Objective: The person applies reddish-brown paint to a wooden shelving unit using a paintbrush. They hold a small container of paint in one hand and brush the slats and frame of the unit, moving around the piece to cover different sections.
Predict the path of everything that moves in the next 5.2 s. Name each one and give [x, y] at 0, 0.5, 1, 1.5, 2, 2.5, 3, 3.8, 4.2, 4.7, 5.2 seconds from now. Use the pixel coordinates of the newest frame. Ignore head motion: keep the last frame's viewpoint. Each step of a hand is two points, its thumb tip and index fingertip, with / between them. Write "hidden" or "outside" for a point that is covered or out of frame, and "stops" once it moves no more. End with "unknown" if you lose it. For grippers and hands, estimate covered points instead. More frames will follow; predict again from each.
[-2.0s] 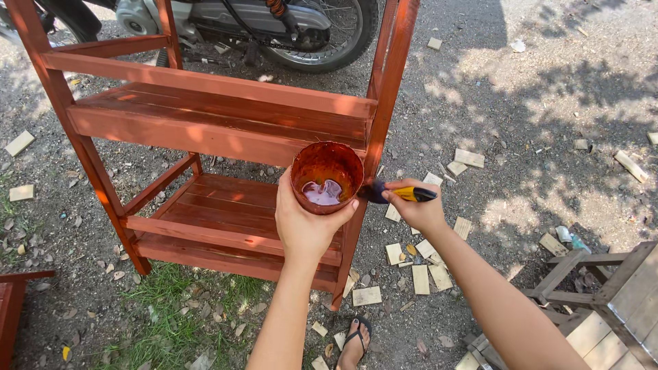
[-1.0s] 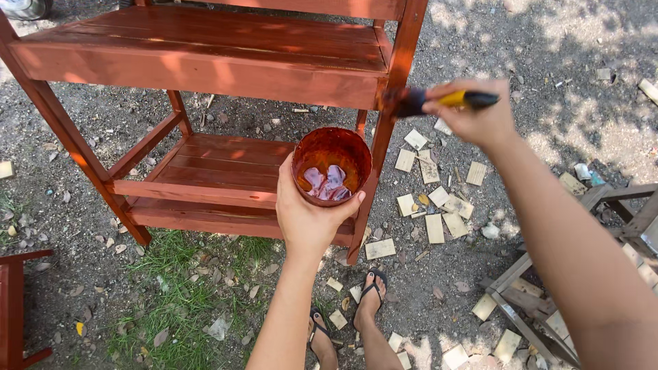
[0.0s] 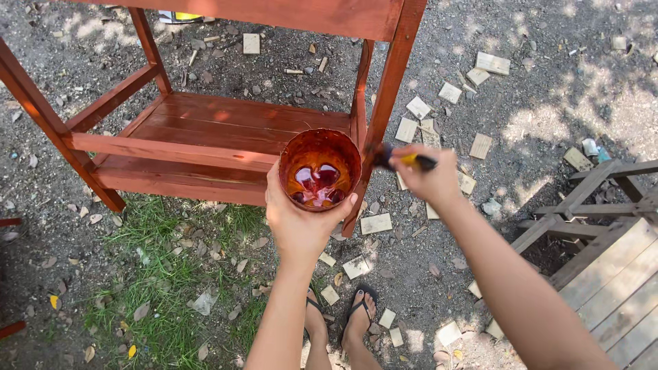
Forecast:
small red-stained plastic paint cup: [320, 171] [319, 177] [316, 192] [304, 218] [309, 220] [303, 232] [302, 239] [319, 244] [316, 247] [357, 257] [340, 260]
paintbrush with yellow and black handle: [399, 158] [391, 158] [391, 183] [363, 229] [363, 235] [362, 238] [367, 224] [365, 255] [362, 251] [404, 276] [358, 271]
left hand: [353, 196]/[289, 158] [353, 199]/[287, 162] [346, 215]/[285, 181] [335, 235]/[279, 206] [335, 238]/[284, 210] [328, 251]/[276, 223] [326, 258]/[276, 230] [340, 262]/[298, 231] [339, 263]/[299, 234] [367, 272]/[342, 239] [349, 273]/[323, 245]
right hand: [392, 162]/[394, 155] [380, 152]/[386, 149] [382, 179]/[388, 173] [359, 225]/[362, 220] [360, 231]/[361, 229] [359, 240]/[359, 238] [366, 227]/[366, 225] [365, 243]/[369, 243] [358, 245]/[362, 243] [399, 272]/[403, 267] [352, 274]/[352, 263]

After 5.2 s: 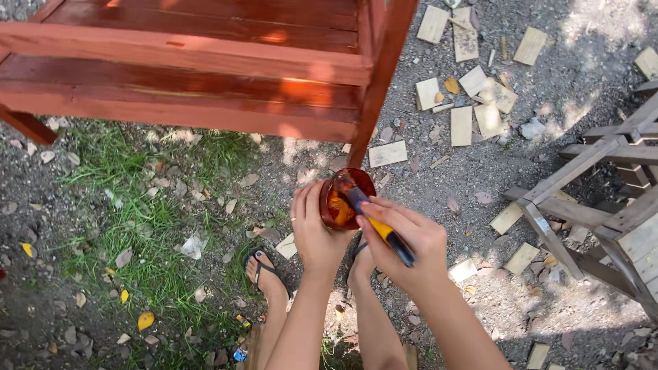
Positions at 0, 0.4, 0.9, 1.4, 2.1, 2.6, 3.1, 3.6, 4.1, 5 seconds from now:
small red-stained plastic paint cup: [345, 199] [314, 195] [262, 192] [255, 192] [218, 181] hidden hidden hidden hidden hidden
paintbrush with yellow and black handle: [372, 217] [363, 199] [354, 165] [362, 153] [341, 183] outside hidden hidden hidden hidden
left hand: [358, 216]/[322, 182] [326, 218]/[285, 176] [279, 210]/[229, 175] [275, 210]/[222, 175] [249, 216]/[166, 159] unknown
right hand: [363, 221]/[365, 206] [354, 200]/[352, 194] [355, 178]/[354, 168] [358, 172]/[360, 166] [337, 186]/[347, 168] unknown

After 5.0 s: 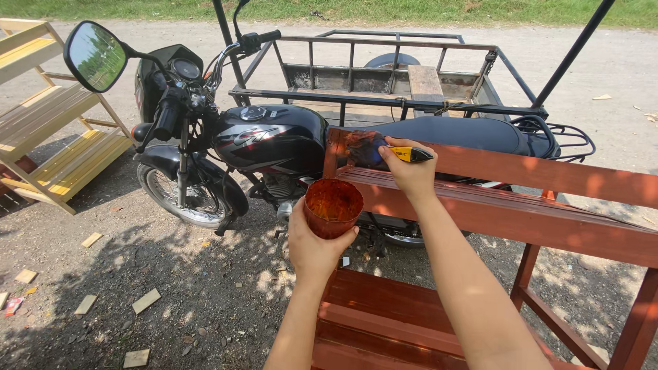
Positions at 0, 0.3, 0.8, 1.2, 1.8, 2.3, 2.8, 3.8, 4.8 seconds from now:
small red-stained plastic paint cup: [333, 208] [399, 207] [409, 215] [382, 217] [409, 218] [482, 219] [530, 228] [544, 237] [555, 275]
paintbrush with yellow and black handle: [385, 151] [549, 179] [517, 176] [444, 161] [469, 176] outside [603, 191] outside [653, 292]
left hand: [355, 229]/[308, 196] [422, 229]/[374, 192] [435, 238]/[384, 202] [409, 238]/[356, 205] [437, 240]/[386, 204] [507, 246]/[456, 202] [558, 257]/[504, 209] [572, 266]/[523, 216] [568, 310]/[541, 248]
right hand: [385, 150]/[391, 142] [546, 178]/[553, 170] [515, 173]/[520, 168] [444, 159]/[450, 150] [470, 177]/[476, 166] outside [603, 191]/[610, 180] outside [639, 295]/[640, 278]

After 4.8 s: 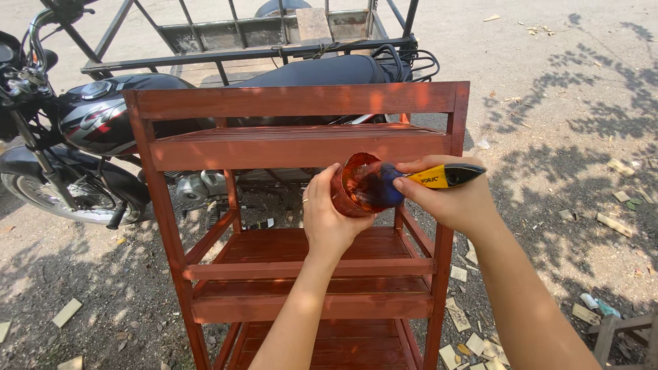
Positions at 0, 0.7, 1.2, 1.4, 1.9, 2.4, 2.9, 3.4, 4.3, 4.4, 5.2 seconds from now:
small red-stained plastic paint cup: [356, 186] [200, 168] [160, 207] [155, 215] [157, 220] [192, 211] [252, 207] [229, 218] [285, 206] [299, 206] [315, 204]
paintbrush with yellow and black handle: [413, 181] [272, 140] [216, 155] [272, 161] [262, 161] [235, 156] [449, 171] [308, 169] [436, 182] [490, 186] [464, 175]
left hand: [374, 213]/[337, 165] [221, 190]/[170, 160] [182, 225]/[131, 201] [178, 231]/[127, 208] [179, 236]/[126, 213] [214, 230]/[164, 202] [274, 224]/[227, 195] [257, 231]/[203, 208] [313, 225]/[261, 192] [324, 228]/[275, 193] [340, 224]/[295, 188]
right hand: [403, 185]/[407, 172] [265, 134]/[270, 126] [213, 155]/[217, 145] [259, 161]/[264, 151] [258, 165]/[264, 154] [236, 157]/[240, 147] [441, 167]/[448, 161] [309, 172]/[313, 162] [432, 182]/[440, 173] [479, 184]/[488, 176] [455, 170]/[464, 163]

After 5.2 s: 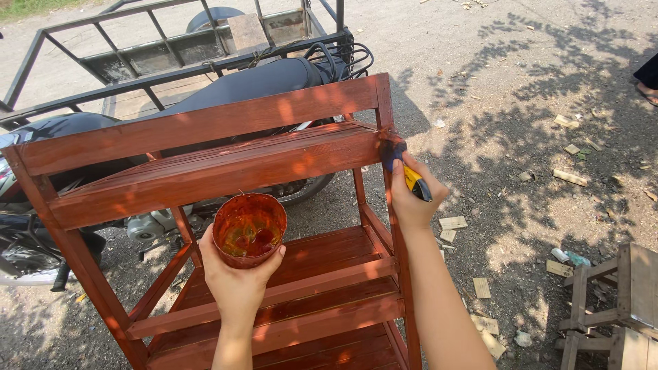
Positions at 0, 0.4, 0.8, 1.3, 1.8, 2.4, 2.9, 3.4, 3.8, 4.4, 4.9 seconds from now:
small red-stained plastic paint cup: [249, 230] [261, 217] [274, 220] [265, 227] [227, 234] [149, 260] [105, 263] [113, 252] [126, 248] [27, 285] [24, 285]
paintbrush with yellow and black handle: [403, 166] [408, 142] [430, 208] [392, 200] [289, 206] [260, 191] [346, 179] [252, 185] [412, 158] [122, 216] [252, 189]
left hand: [280, 246]/[222, 218] [294, 235]/[233, 205] [305, 237]/[246, 207] [297, 242]/[237, 216] [264, 246]/[197, 223] [190, 274]/[115, 253] [148, 277]/[66, 257] [154, 268]/[78, 244] [166, 263]/[91, 238] [82, 292]/outside [72, 293]/outside
right hand: [393, 163]/[400, 154] [397, 151]/[401, 139] [425, 206]/[424, 195] [390, 195]/[389, 187] [299, 206]/[297, 198] [258, 193]/[256, 184] [341, 174]/[347, 169] [256, 185]/[262, 177] [407, 150]/[416, 149] [121, 220]/[123, 209] [243, 190]/[250, 180]

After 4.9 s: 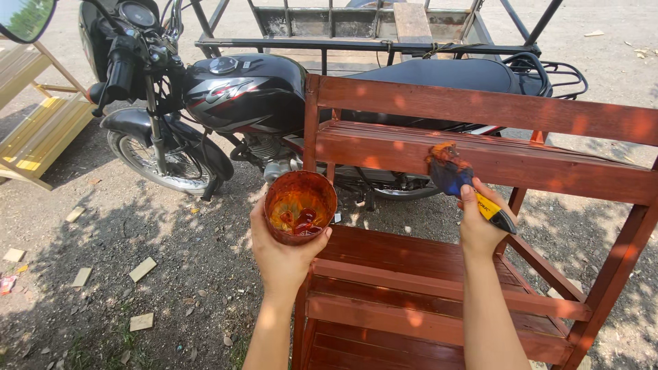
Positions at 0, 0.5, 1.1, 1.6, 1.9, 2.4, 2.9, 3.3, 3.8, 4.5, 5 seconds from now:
small red-stained plastic paint cup: [300, 208] [278, 207] [278, 196] [281, 196] [294, 194] [290, 191] [289, 192] [360, 183] [433, 189] [325, 191] [340, 188]
paintbrush with yellow and black handle: [469, 189] [338, 173] [356, 138] [365, 134] [360, 116] [363, 105] [382, 102] [565, 140] outside [435, 104] [418, 86]
left hand: [328, 228]/[274, 193] [307, 226]/[251, 194] [306, 216]/[250, 182] [309, 216]/[253, 183] [319, 216]/[269, 180] [316, 213]/[263, 177] [316, 213]/[262, 177] [385, 210]/[338, 165] [457, 217]/[408, 168] [357, 212]/[301, 177] [369, 210]/[314, 174]
right hand: [460, 187]/[468, 179] [334, 178]/[338, 168] [361, 129]/[367, 136] [361, 126]/[371, 134] [356, 111]/[364, 117] [361, 108]/[364, 96] [377, 104]/[382, 94] [559, 137]/[573, 128] outside [429, 110]/[433, 96] [417, 91]/[419, 78]

